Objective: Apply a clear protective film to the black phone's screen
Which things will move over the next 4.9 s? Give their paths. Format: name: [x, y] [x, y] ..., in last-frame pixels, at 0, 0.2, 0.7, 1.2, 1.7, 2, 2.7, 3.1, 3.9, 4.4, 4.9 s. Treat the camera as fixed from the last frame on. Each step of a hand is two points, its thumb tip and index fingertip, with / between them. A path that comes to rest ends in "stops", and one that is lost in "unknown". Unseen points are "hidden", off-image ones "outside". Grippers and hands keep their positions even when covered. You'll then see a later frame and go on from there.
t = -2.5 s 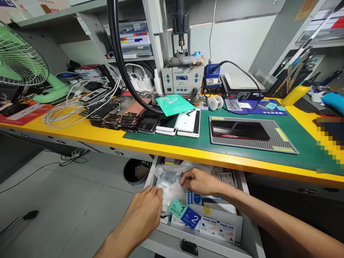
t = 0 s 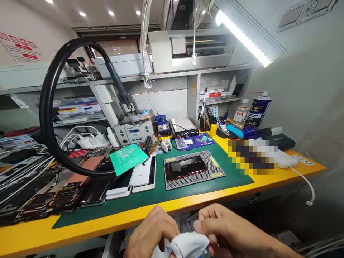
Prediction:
white cleaning cloth: [187, 246] [177, 232] [187, 205] [183, 208] [182, 199] [186, 191] [188, 171] [184, 162] [184, 166] stops
small yellow squeeze bottle: [213, 130] [213, 130] [213, 130] [213, 130] [213, 130] [213, 130] [213, 130] [213, 130] [213, 130] [214, 128] [205, 155]
right hand: [191, 228]/[208, 236] [194, 219]/[190, 221] [197, 188]/[191, 216] [186, 198]/[189, 202] [185, 189]/[186, 197] [188, 164]/[190, 181] [188, 152]/[192, 159] [190, 149]/[191, 153] [210, 155]/[205, 153] [211, 129]/[213, 126] [211, 157]/[204, 155]

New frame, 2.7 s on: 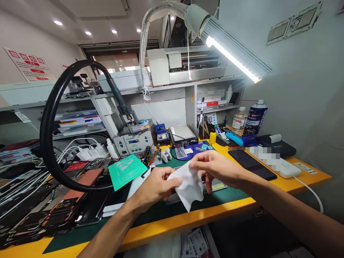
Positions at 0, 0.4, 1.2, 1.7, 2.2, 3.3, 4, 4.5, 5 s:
white cleaning cloth: [188, 185] [184, 174] [184, 177] [184, 177] [184, 177] [184, 177] [184, 177] [184, 177] [180, 177]
small yellow squeeze bottle: [213, 138] [213, 138] [213, 138] [213, 136] [205, 166] [209, 164] [213, 134] [210, 137] [210, 137]
left hand: [182, 177]/[179, 184] [176, 168]/[174, 169] [159, 176]/[168, 173] [152, 169]/[157, 168] [155, 172]/[160, 172] [157, 175]/[163, 174] stops
right hand: [187, 165]/[191, 172] [189, 160]/[190, 164] [210, 165]/[205, 163] [210, 137]/[212, 134] [211, 168]/[204, 165] [215, 167]/[207, 163] [211, 136]/[214, 133] [199, 162]/[200, 160] [183, 187]/[180, 181]

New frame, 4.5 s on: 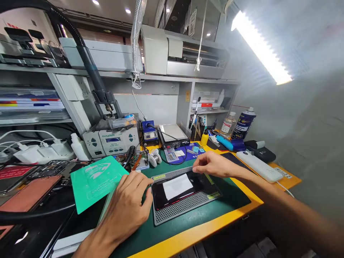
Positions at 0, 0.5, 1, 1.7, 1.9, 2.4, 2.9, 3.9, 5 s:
white cleaning cloth: [177, 186] [173, 187] [173, 187] [177, 195] [184, 180] [184, 183] [153, 195] [160, 206] [163, 207]
left hand: [148, 187]/[154, 186] [146, 187]/[153, 185] [150, 205]/[156, 183] [139, 204]/[150, 178] [139, 203]/[150, 180] [135, 202]/[149, 181] [134, 194]/[148, 175] [138, 199]/[152, 184] [139, 199]/[153, 183]
right hand: [194, 168]/[194, 165] [178, 202]/[174, 193] [175, 217]/[169, 188] [179, 222]/[172, 194] [182, 198]/[180, 180] [181, 204]/[180, 184] [149, 218]/[148, 193] [156, 244]/[155, 206] [160, 245]/[159, 207]

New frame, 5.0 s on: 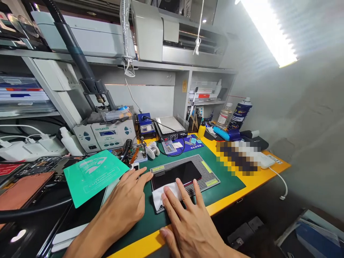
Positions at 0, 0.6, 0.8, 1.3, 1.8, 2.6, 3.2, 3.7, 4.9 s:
white cleaning cloth: [163, 196] [199, 178] [198, 176] [188, 162] [177, 167] [150, 181] [153, 195] [179, 186] [166, 172]
left hand: [139, 189]/[152, 174] [140, 190]/[151, 175] [139, 189]/[151, 174] [143, 192]/[151, 174] [157, 196]/[152, 174] [148, 195]/[146, 168] [150, 213]/[147, 171] [155, 213]/[145, 170] [156, 219]/[146, 169]
right hand: [163, 230]/[159, 196] [200, 198]/[195, 177] [201, 193]/[194, 176] [191, 172]/[186, 163] [180, 176]/[175, 170] [152, 193]/[147, 185] [155, 221]/[150, 198] [184, 210]/[176, 186] [170, 186]/[164, 171]

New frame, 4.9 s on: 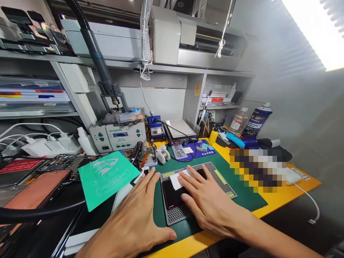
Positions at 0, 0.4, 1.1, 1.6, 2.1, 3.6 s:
white cleaning cloth: [178, 180] [165, 196] [202, 178] [185, 176] [168, 202] [235, 174]
left hand: [167, 231]/[156, 175] [155, 222]/[157, 175] [164, 231]/[156, 175] [165, 234]/[157, 175] [156, 228]/[156, 177] [165, 231]/[162, 172]
right hand: [183, 196]/[176, 178] [165, 226]/[161, 195] [207, 195]/[200, 177] [186, 193]/[183, 174] [168, 238]/[165, 199] [253, 174]/[231, 163]

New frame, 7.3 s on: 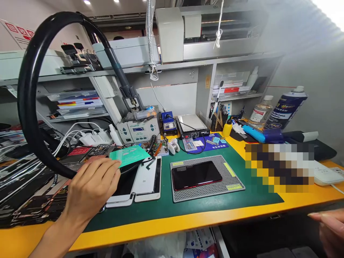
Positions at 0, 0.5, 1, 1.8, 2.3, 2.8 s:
green hydrogel film sheet: [130, 156] [130, 187] [130, 246] outside outside outside

